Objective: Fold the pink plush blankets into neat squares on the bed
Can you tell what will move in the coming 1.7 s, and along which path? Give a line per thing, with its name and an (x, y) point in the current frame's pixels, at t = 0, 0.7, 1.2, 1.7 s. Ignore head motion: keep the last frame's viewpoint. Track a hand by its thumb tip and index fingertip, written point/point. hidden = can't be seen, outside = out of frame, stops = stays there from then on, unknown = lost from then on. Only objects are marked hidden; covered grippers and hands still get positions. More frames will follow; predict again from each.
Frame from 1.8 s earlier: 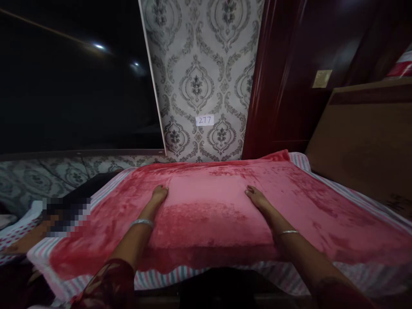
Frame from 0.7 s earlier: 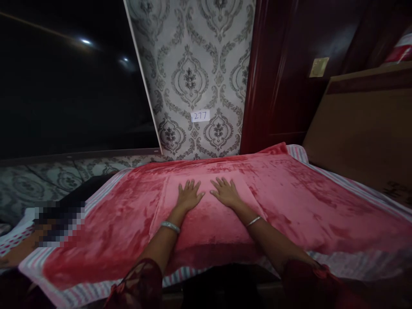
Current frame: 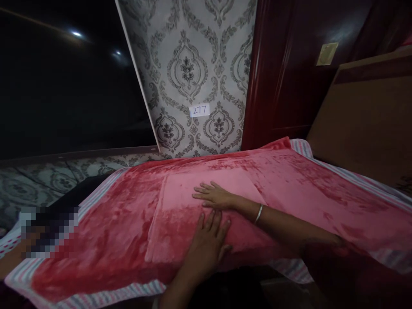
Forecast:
left hand: (228, 245)/(230, 219) (225, 248)/(229, 222) (196, 243)/(199, 221) (195, 245)/(199, 222)
right hand: (200, 203)/(192, 195) (200, 180)/(198, 174) (172, 207)/(163, 199) (171, 186)/(168, 181)

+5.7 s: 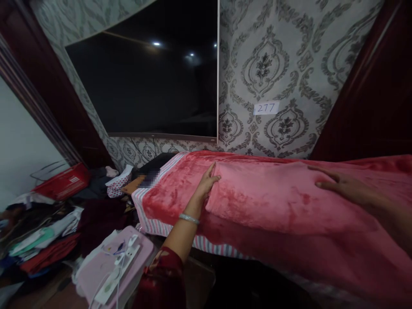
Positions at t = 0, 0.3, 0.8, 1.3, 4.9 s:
small folded pink plush blanket: (270, 196) (280, 187) (272, 205) (277, 207) hidden
left hand: (220, 178)/(215, 161) (233, 189)/(219, 172) (238, 212)/(216, 196) (250, 220)/(229, 200) unknown
right hand: (313, 179)/(306, 167) (320, 152)/(320, 141) (316, 240)/(312, 239) (299, 231)/(287, 228) unknown

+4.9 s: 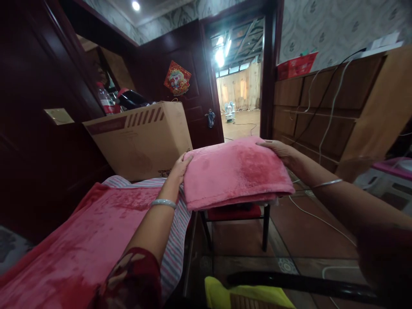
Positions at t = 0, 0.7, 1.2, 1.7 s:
small folded pink plush blanket: (235, 173) (235, 174) (223, 189) (223, 189)
left hand: (193, 154)/(191, 152) (189, 160)/(186, 158) (111, 273)/(114, 259) outside
right hand: (253, 147)/(254, 146) (260, 146)/(260, 141) (201, 232)/(191, 223) outside

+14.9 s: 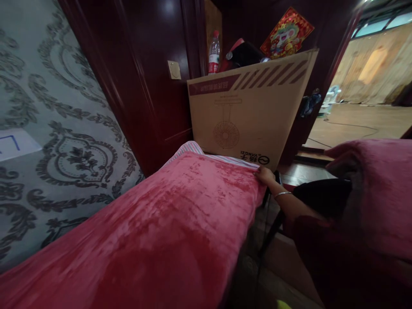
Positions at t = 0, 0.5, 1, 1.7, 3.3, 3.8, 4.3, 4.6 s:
large red-pink plush blanket: (154, 245) (145, 292) (145, 292) (136, 279) (124, 297) (130, 293) (126, 297) (123, 301)
right hand: (255, 174)/(257, 173) (213, 183)/(209, 180) (135, 212)/(129, 213) (124, 199)/(124, 198) (126, 203)/(128, 202) stops

